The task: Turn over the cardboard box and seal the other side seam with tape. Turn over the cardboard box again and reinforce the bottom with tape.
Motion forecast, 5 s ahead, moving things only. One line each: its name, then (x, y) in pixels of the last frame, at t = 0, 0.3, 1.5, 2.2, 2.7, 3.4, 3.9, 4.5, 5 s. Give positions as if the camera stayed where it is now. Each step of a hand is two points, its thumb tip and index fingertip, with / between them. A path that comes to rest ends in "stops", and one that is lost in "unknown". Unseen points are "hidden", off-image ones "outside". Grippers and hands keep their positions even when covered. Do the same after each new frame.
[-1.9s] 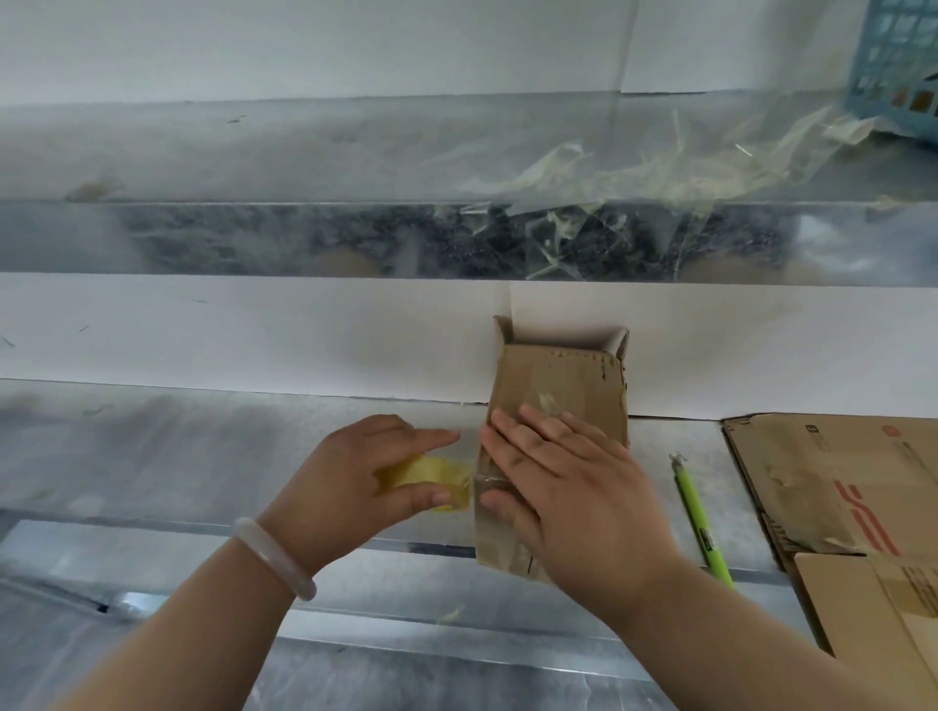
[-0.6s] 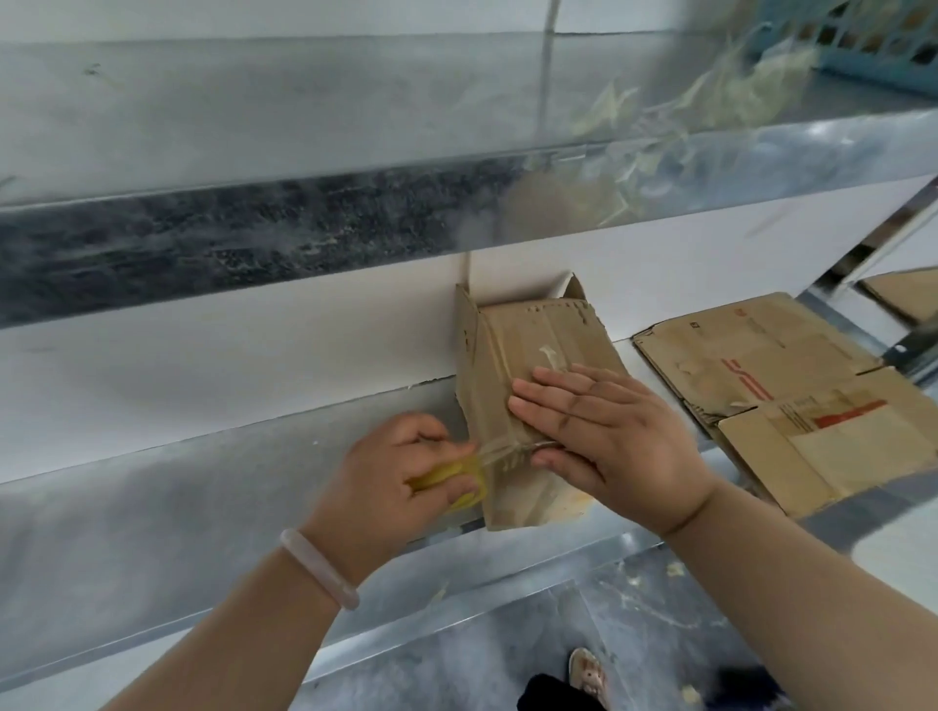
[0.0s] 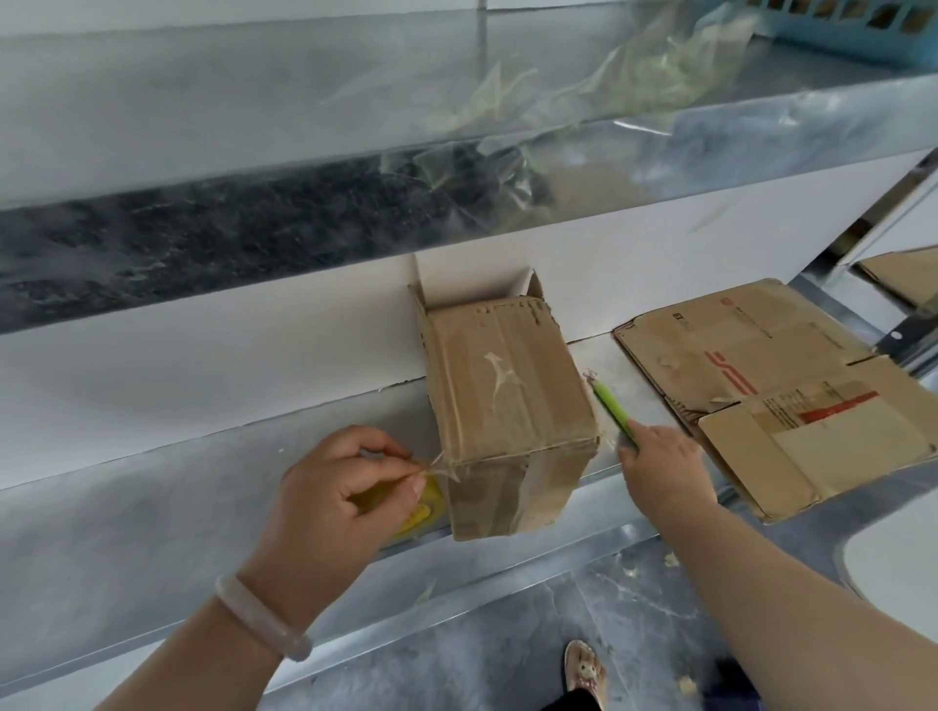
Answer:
yellow tape roll: (406, 503) (402, 504) (384, 519) (307, 448) (299, 500) (301, 511) stops
green utility knife: (616, 412) (620, 420) (436, 492) (527, 545) (614, 445) hidden hidden (607, 466) (607, 466)
left hand: (419, 477)/(432, 472) (423, 488)/(431, 460) (411, 465)/(412, 469) (305, 424)/(305, 428) (349, 511)/(348, 512) (503, 424)/(424, 366) (476, 427)/(430, 371) (492, 451)/(505, 418) (495, 449)/(507, 412)
right hand: (625, 436)/(628, 432) (650, 453)/(639, 424) (476, 571)/(436, 474) (552, 640)/(528, 535) (621, 461)/(601, 446) (584, 424)/(575, 364) (588, 411)/(564, 371) (551, 448)/(585, 365) (587, 441)/(580, 374)

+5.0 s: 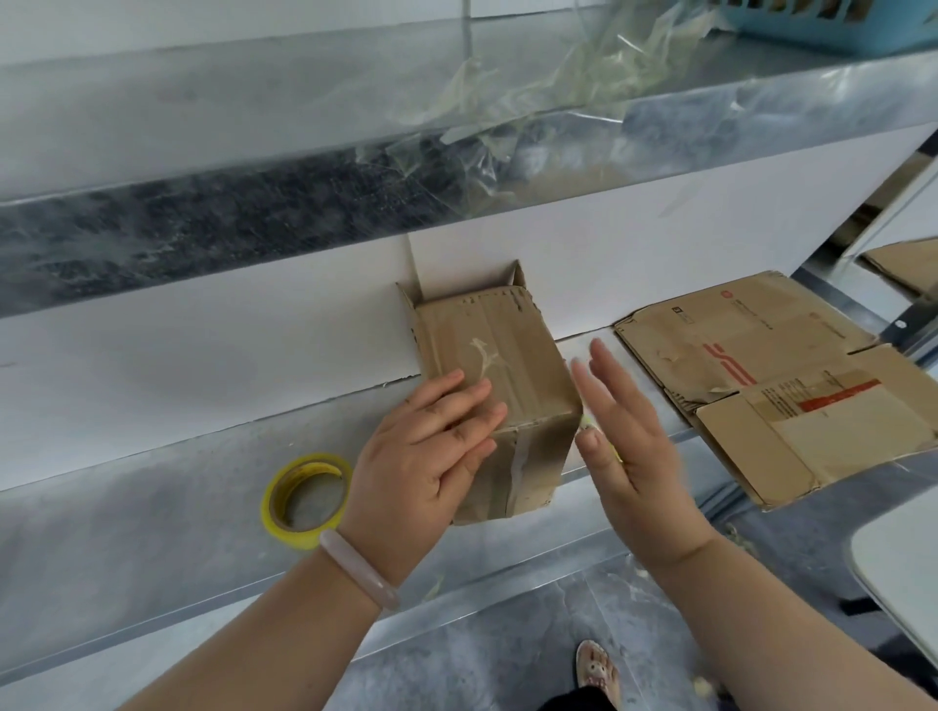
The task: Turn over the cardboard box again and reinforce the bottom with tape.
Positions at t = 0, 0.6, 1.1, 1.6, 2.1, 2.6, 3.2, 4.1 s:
small brown cardboard box: (495, 393) (493, 395) (498, 408) (502, 409) (443, 416) (434, 413) stops
yellow tape roll: (309, 500) (309, 500) (309, 500) (309, 500) (309, 500) (314, 496) (230, 465) (241, 469)
left hand: (485, 430)/(497, 396) (480, 473)/(469, 393) (492, 459)/(503, 405) (432, 557)/(403, 489) (328, 541)/(344, 534) (323, 549)/(333, 517) (143, 490)/(197, 432) (208, 497)/(270, 395)
right hand: (572, 420)/(566, 359) (533, 449)/(571, 365) (559, 512)/(546, 523) (563, 472)/(602, 401) (455, 481)/(424, 456) (422, 512)/(407, 429) (212, 447)/(223, 369) (293, 414)/(292, 435)

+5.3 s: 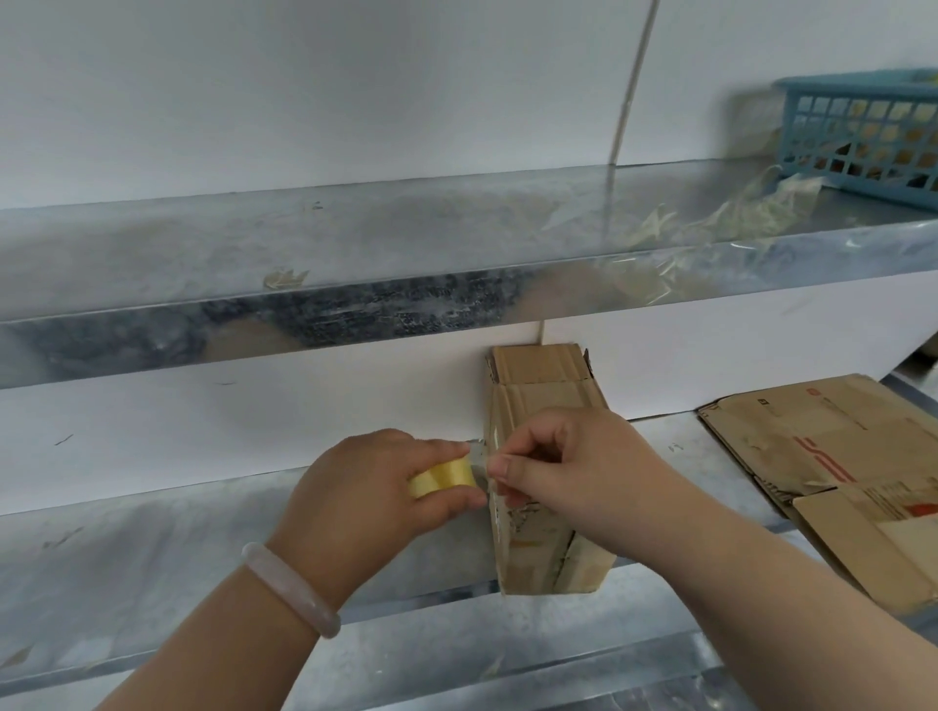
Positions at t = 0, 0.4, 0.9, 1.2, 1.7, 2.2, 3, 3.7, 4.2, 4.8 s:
yellow tape roll: (441, 478) (435, 500) (460, 499) (476, 508) (471, 512) (476, 510) (473, 506) (481, 508) (460, 518) (445, 543)
left hand: (483, 503)/(485, 437) (445, 514)/(455, 447) (499, 527)/(491, 459) (515, 525)/(502, 479) (512, 528)/(494, 490) (517, 525)/(494, 496) (515, 521)/(497, 486) (516, 516)/(500, 490) (489, 518)/(486, 472) (467, 525)/(459, 483)
right hand: (482, 456)/(494, 476) (551, 449)/(554, 464) (665, 480)/(666, 499) (662, 490)/(667, 506) (645, 494)/(641, 511) (622, 497)/(625, 524) (607, 513)/(591, 452) (520, 504)/(510, 472) (522, 500)/(513, 476) (531, 497)/(519, 471)

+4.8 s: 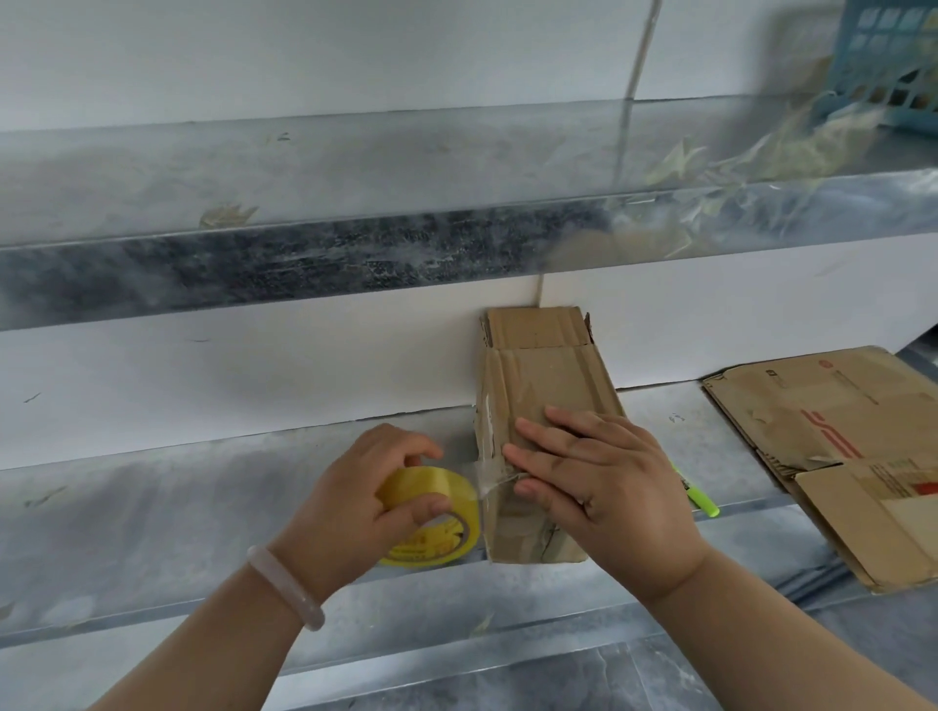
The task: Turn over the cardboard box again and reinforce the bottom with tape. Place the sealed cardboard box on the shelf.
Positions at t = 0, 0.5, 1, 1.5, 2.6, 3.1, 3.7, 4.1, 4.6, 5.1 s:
small brown cardboard box: (545, 431) (544, 428) (552, 433) (552, 433) (552, 433) (552, 433) (552, 433) (552, 433) (552, 433) (576, 410)
yellow tape roll: (428, 516) (443, 513) (472, 490) (468, 502) (449, 514) (446, 524) (403, 497) (395, 504) (388, 510) (442, 512)
green utility knife: (699, 498) (699, 498) (699, 498) (649, 466) (488, 500) (482, 495) (481, 493) (758, 477) (656, 462) (690, 465)
left hand: (450, 499)/(445, 454) (468, 506)/(469, 468) (498, 484)/(496, 492) (487, 493)/(483, 483) (473, 478)/(474, 477) (465, 476)/(470, 481) (413, 460)/(413, 466) (398, 451)/(397, 456) (421, 545)/(424, 552) (599, 437)/(521, 401)
right hand: (521, 471)/(510, 443) (527, 467)/(506, 440) (600, 467)/(583, 402) (668, 487)/(678, 490) (534, 594)/(509, 502) (543, 588)/(505, 472) (544, 630)/(501, 495) (735, 499)/(745, 451) (667, 482)/(660, 461) (626, 432)/(615, 388)

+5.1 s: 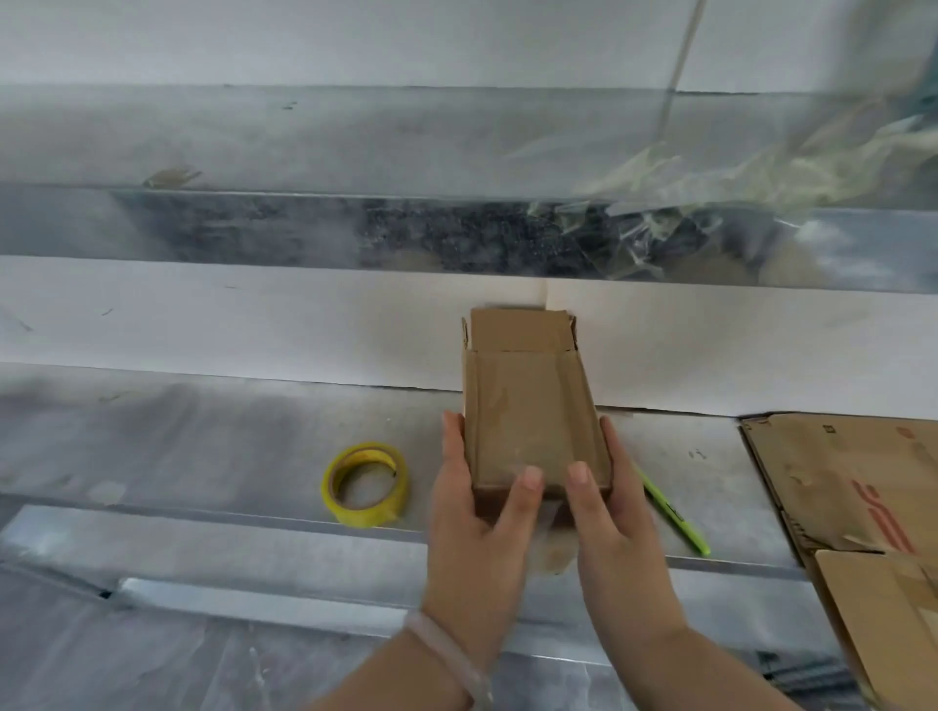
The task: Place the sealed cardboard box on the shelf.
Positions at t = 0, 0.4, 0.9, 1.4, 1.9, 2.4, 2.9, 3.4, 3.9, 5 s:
small brown cardboard box: (531, 422) (534, 424) (532, 434) (531, 438) (529, 441) (528, 440) (532, 438) (537, 441) (609, 477) (515, 478)
left hand: (537, 455)/(468, 401) (511, 461)/(472, 403) (493, 478)/(459, 417) (535, 487)/(537, 469) (491, 489)/(509, 472) (528, 491)/(535, 467) (490, 477)/(505, 438) (567, 520)/(566, 417) (532, 403)/(500, 330) (452, 411)/(438, 402)
right hand: (566, 457)/(589, 409) (573, 461)/(588, 415) (616, 474)/(603, 415) (586, 479)/(568, 451) (598, 483)/(572, 456) (596, 485)/(566, 469) (604, 486)/(599, 424) (587, 558)/(622, 466) (732, 533)/(753, 470) (577, 420)/(581, 398)

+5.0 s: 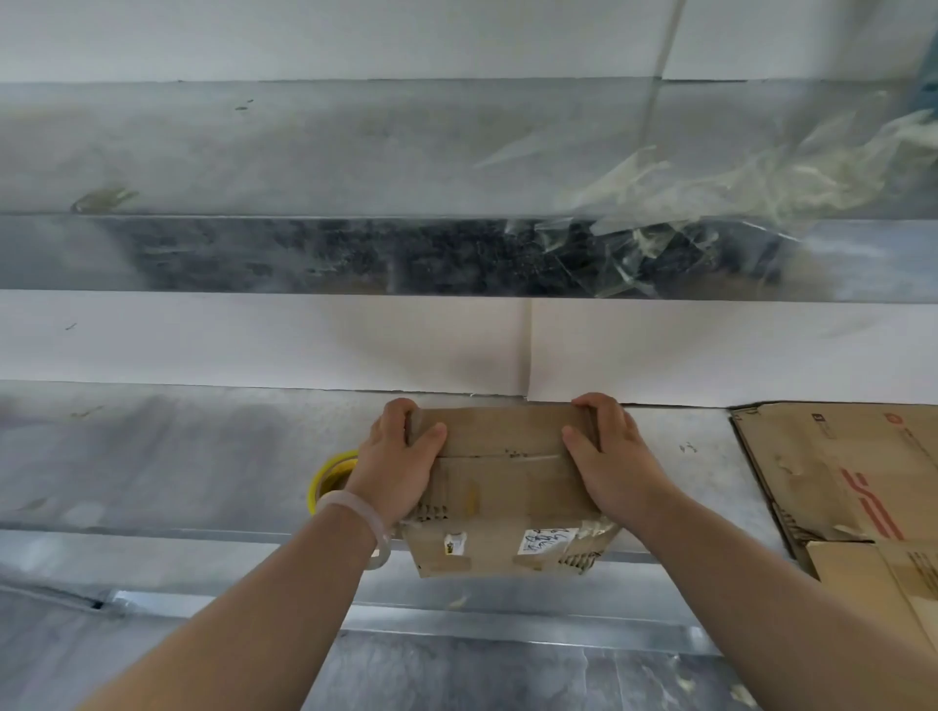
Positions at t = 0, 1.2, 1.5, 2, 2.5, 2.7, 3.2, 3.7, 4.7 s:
small brown cardboard box: (506, 484) (509, 486) (511, 486) (512, 486) (525, 490) (539, 511) (519, 461) (520, 493) (91, 514)
left hand: (439, 419)/(424, 409) (494, 503)/(500, 442) (485, 458)/(467, 398) (456, 436)/(433, 388) (422, 442)/(429, 438) (371, 458)/(390, 426) (396, 478)/(406, 430) (462, 462)/(422, 421) outside
right hand: (568, 423)/(571, 399) (538, 506)/(549, 436) (542, 469)/(563, 389) (566, 436)/(589, 388) (618, 437)/(606, 438) (712, 434)/(659, 428) (644, 473)/(623, 425) (569, 493)/(608, 447) (255, 449)/(231, 432)

